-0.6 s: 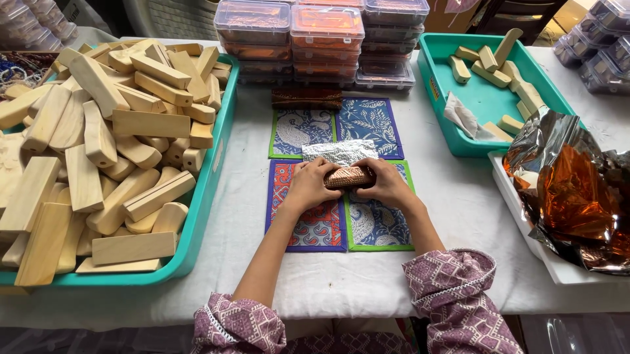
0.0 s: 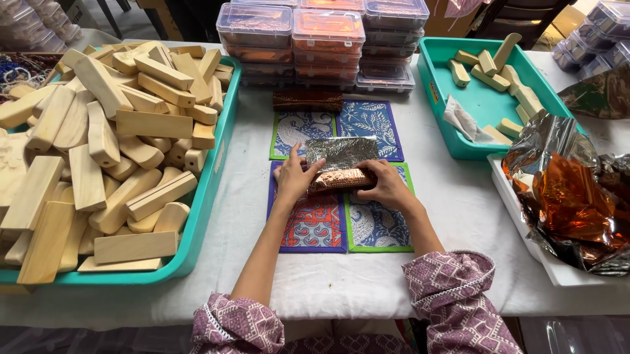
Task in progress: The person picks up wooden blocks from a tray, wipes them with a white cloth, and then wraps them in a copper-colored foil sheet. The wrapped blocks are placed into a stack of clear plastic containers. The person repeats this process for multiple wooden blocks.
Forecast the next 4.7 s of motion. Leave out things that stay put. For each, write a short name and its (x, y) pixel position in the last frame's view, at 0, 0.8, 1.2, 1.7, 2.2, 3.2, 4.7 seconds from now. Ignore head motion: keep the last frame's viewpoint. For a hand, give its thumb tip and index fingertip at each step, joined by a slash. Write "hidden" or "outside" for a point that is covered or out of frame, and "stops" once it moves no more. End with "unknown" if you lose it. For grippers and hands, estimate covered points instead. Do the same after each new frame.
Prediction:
left hand: (322, 159)/(295, 141) (333, 174)/(314, 152) (334, 172)/(324, 158) (335, 172)/(329, 164) (339, 192)/(346, 161) (319, 160)/(287, 131) (340, 178)/(335, 171)
right hand: (359, 195)/(357, 168) (356, 195)/(357, 168) (365, 175)/(392, 135) (368, 174)/(367, 165) (366, 175)/(364, 164) (368, 170)/(367, 166) (366, 179)/(366, 170)

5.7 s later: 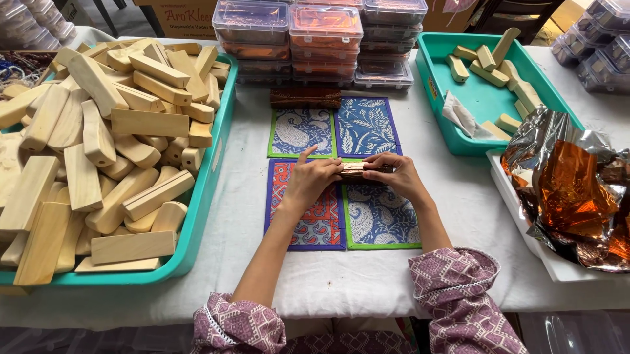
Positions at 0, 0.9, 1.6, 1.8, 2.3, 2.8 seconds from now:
wooden block wrapped in copper foil: (353, 170) (353, 170) (345, 170) (342, 169) (318, 122) (306, 102)
left hand: (339, 178)/(341, 168) (339, 176)/(340, 169) (331, 179)/(336, 163) (327, 174)/(332, 161) (304, 119)/(309, 111) (293, 101)/(290, 96)
right hand: (366, 175)/(366, 168) (366, 169)/(372, 147) (361, 178)/(359, 167) (358, 174)/(355, 164) (333, 120)/(331, 112) (318, 99)/(321, 93)

